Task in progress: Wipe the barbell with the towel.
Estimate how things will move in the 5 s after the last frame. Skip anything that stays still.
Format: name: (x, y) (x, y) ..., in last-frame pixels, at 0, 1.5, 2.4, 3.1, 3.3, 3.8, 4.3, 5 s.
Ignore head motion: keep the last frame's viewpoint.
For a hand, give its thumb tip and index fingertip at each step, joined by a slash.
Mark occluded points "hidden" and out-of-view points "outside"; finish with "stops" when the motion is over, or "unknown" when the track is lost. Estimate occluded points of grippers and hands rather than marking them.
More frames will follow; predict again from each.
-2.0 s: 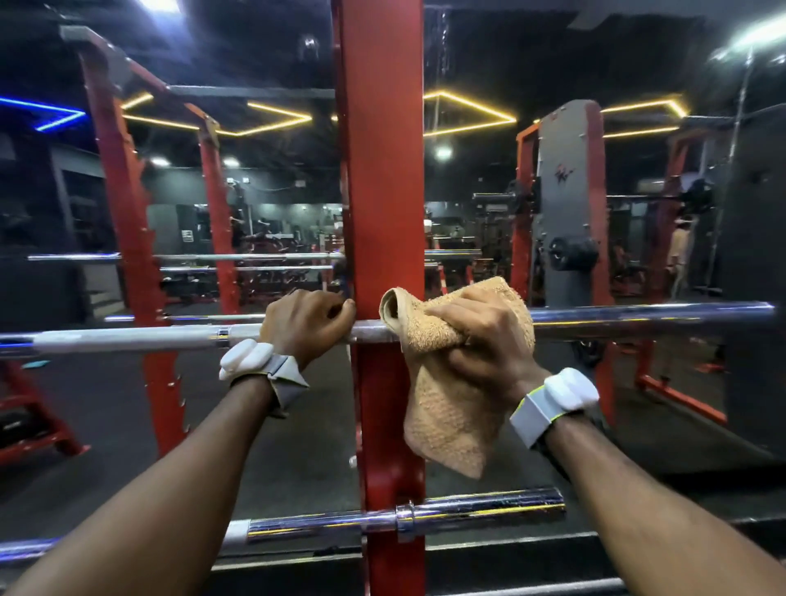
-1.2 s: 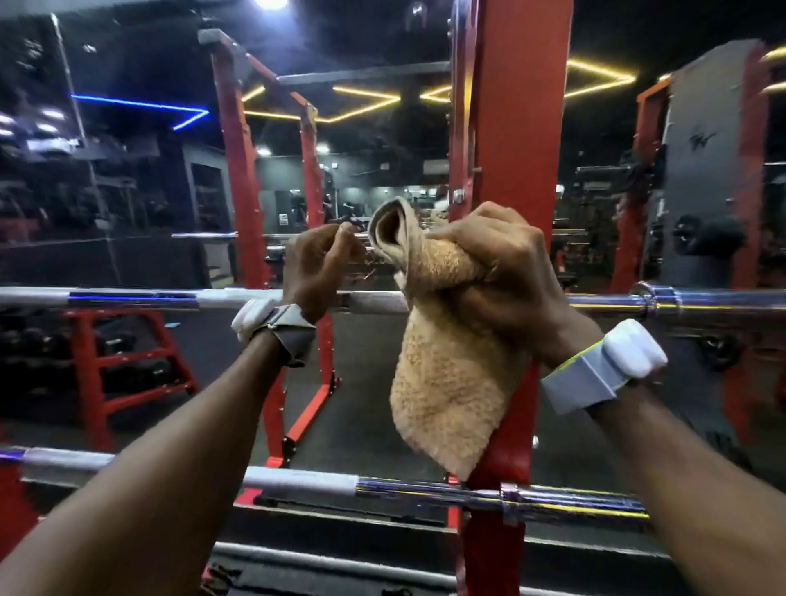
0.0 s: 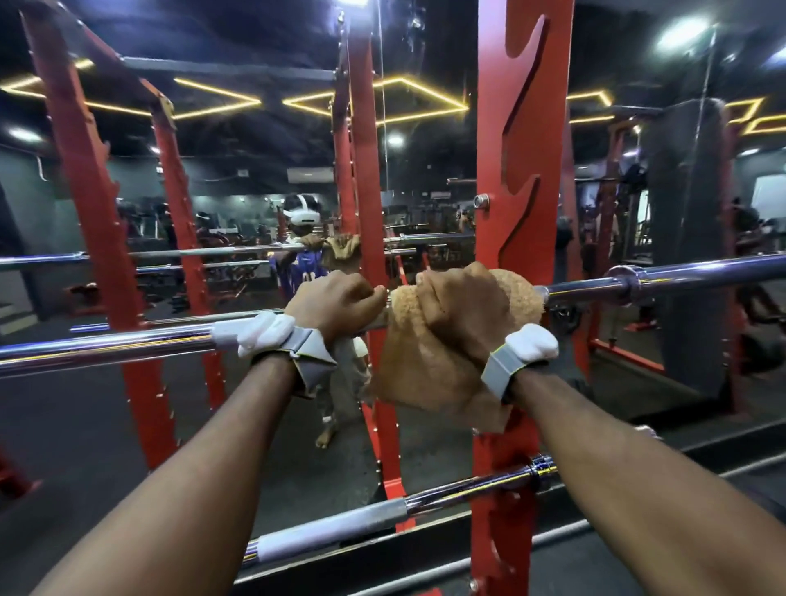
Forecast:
tan towel: (436, 350) (435, 346) (451, 342) (436, 342) (446, 353) (449, 346) (436, 314) (432, 318)
left hand: (386, 285)/(368, 300) (387, 292)/(353, 314) (381, 289)/(360, 309) stops
right hand: (417, 285)/(430, 305) (419, 336)/(418, 302) (440, 332)/(437, 310) (408, 329)/(407, 305) (419, 335)/(422, 319) (432, 333)/(443, 317) (431, 332)/(444, 302) (428, 335)/(434, 303)

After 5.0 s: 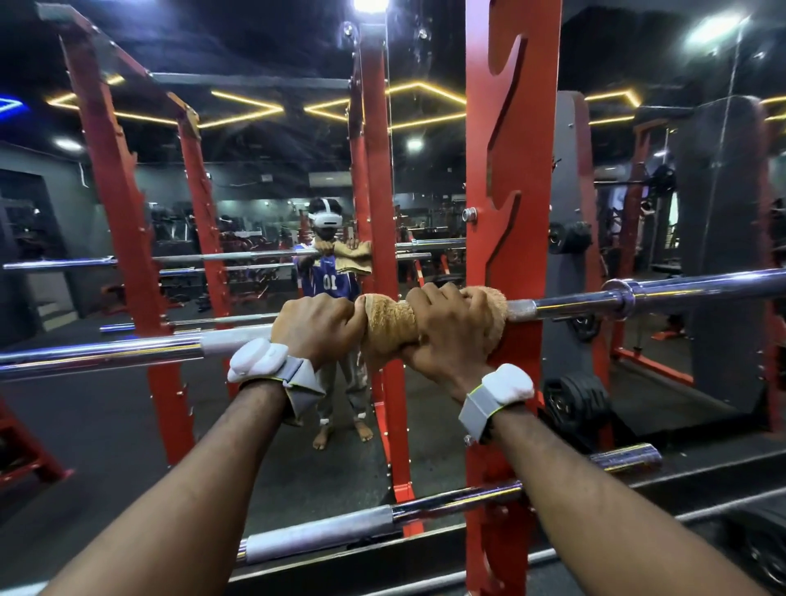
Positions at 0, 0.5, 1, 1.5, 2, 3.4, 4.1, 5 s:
tan towel: (418, 329) (387, 364) (373, 371) (348, 370) (348, 379) (243, 383) (218, 396) (174, 384)
left hand: (369, 297)/(345, 316) (318, 303)/(285, 331) (295, 302)/(269, 323) (285, 295)/(263, 323) (284, 296)/(262, 326) (25, 284)/(48, 316) outside outside
right hand: (413, 346)/(420, 315) (364, 355)/(363, 318) (331, 347)/(338, 333) (302, 351)/(319, 330) (313, 354)/(323, 331) (203, 362)/(208, 339) (162, 364)/(189, 346) (135, 377)/(151, 349)

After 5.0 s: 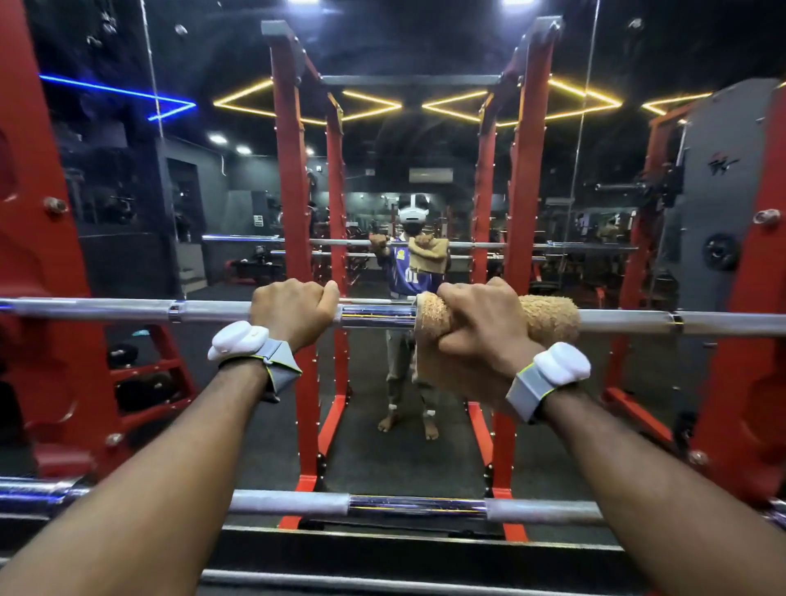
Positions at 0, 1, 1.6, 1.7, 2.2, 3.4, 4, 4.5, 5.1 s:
tan towel: (473, 350) (459, 356) (455, 351) (452, 350) (423, 350) (450, 356) (409, 353) (447, 364) (430, 355)
left hand: (331, 281)/(313, 303) (332, 280)/(316, 304) (332, 280)/(317, 305) (331, 281)/(315, 305) (330, 280)/(314, 305) (330, 282)/(315, 307) (332, 282)/(315, 305) (331, 285)/(316, 309) (322, 295)/(295, 316)
right hand: (441, 339)/(453, 317) (426, 338)/(431, 313) (419, 331)/(424, 307) (411, 331)/(421, 312) (379, 328)/(391, 311) (417, 338)/(426, 312) (366, 331)/(380, 311) (421, 342)/(419, 310) (388, 331)/(399, 309)

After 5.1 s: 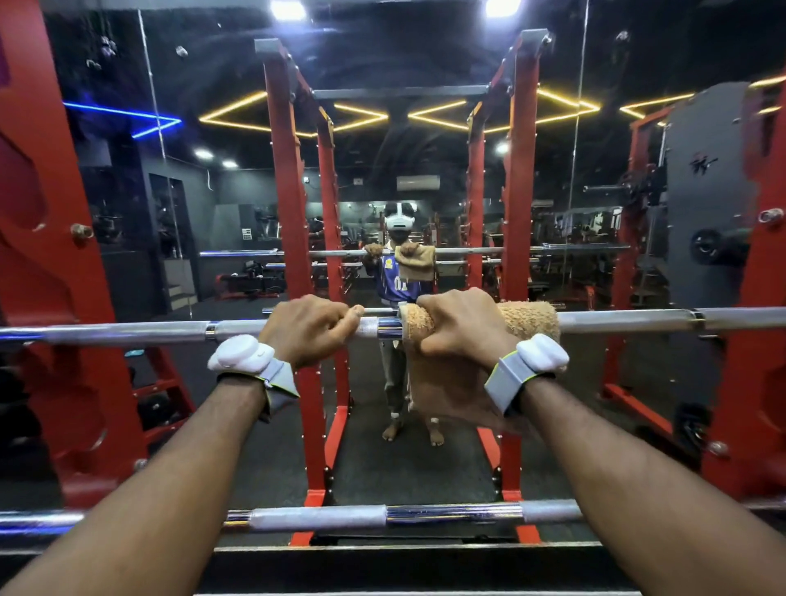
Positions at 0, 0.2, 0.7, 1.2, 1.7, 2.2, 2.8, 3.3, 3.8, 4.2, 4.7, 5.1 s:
tan towel: (464, 362) (441, 360) (386, 377) (367, 367) (369, 368) (341, 360) (304, 370) (277, 358) (240, 355) (228, 374) (235, 368) (235, 368)
left hand: (359, 309)/(330, 331) (312, 307)/(287, 329) (303, 306)/(282, 323) (290, 304)/(274, 325) (286, 302)/(269, 328) (268, 301)/(240, 330) (234, 302)/(208, 326) (181, 301)/(169, 322) (169, 300)/(167, 315) (170, 300)/(167, 318) (151, 312)/(154, 329) (139, 331)/(109, 335)
right hand: (422, 341)/(430, 319) (398, 342)/(407, 321) (330, 340)/(348, 326) (319, 357)/(324, 331) (309, 346)/(317, 325) (296, 347)/(300, 325) (251, 341)/(264, 321) (218, 348)/(226, 327) (182, 342)/(193, 330) (177, 339)/(201, 327) (180, 346)/(202, 330) (168, 341)/(202, 330)

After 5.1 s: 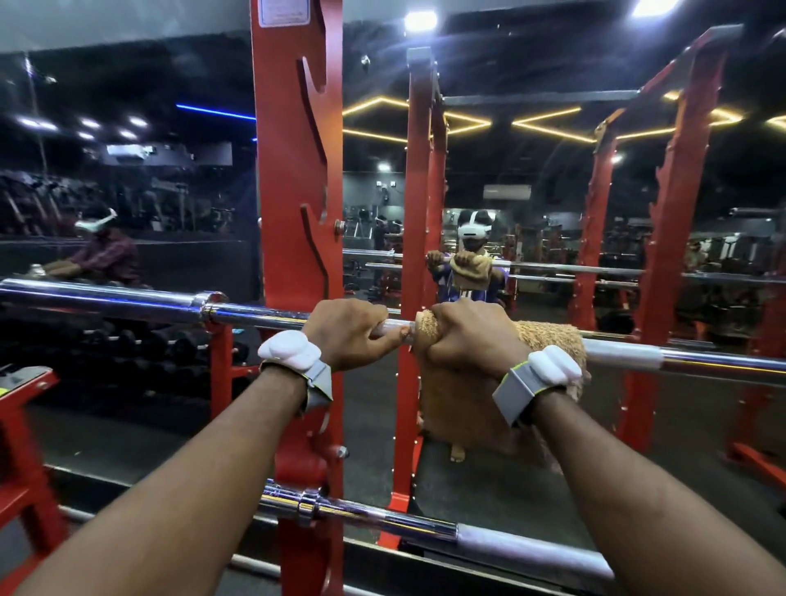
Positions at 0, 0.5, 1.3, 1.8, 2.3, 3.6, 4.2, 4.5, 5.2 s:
tan towel: (485, 379) (470, 371) (375, 368) (372, 373) (378, 374) (300, 335) (261, 353) (272, 358) (269, 362)
left hand: (405, 329)/(365, 328) (395, 320)/(373, 319) (247, 272)/(230, 288) (230, 274)/(213, 290) (238, 278)/(226, 294) (219, 266)/(219, 289) (211, 269)/(211, 286) (218, 272)/(212, 289) (219, 274)/(212, 292)
right hand: (420, 342)/(447, 334) (400, 334)/(426, 328) (328, 338)/(348, 317) (340, 338)/(352, 325) (341, 335)/(351, 321) (301, 258)/(288, 236) (234, 341)/(239, 291) (263, 344)/(258, 291) (255, 351)/(264, 304)

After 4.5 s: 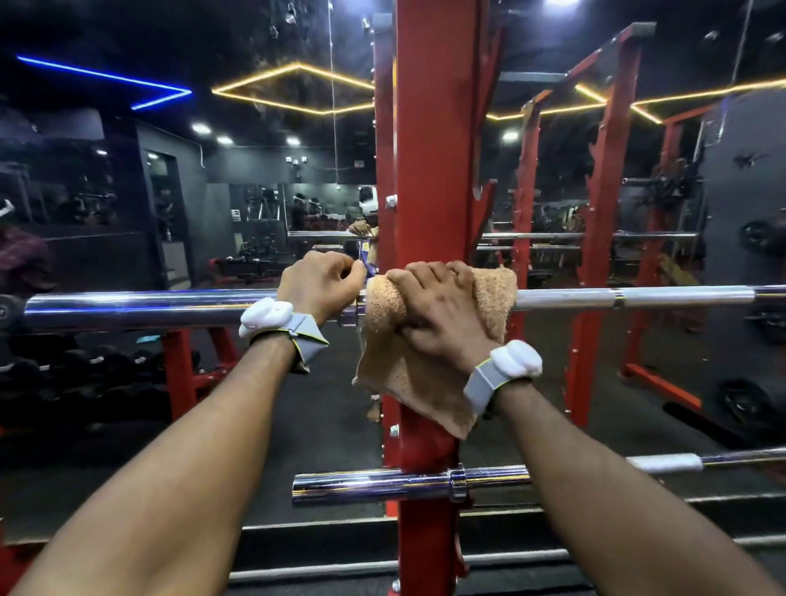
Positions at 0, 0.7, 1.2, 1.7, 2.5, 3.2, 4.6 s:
tan towel: (430, 344) (427, 349) (418, 346) (415, 345) (426, 351) (430, 352) (422, 358)
right hand: (413, 332)/(398, 277) (403, 341)/(407, 290) (393, 338)/(390, 298) (379, 329)/(384, 296) (400, 339)/(398, 288) (412, 337)/(404, 287) (403, 344)/(396, 287)

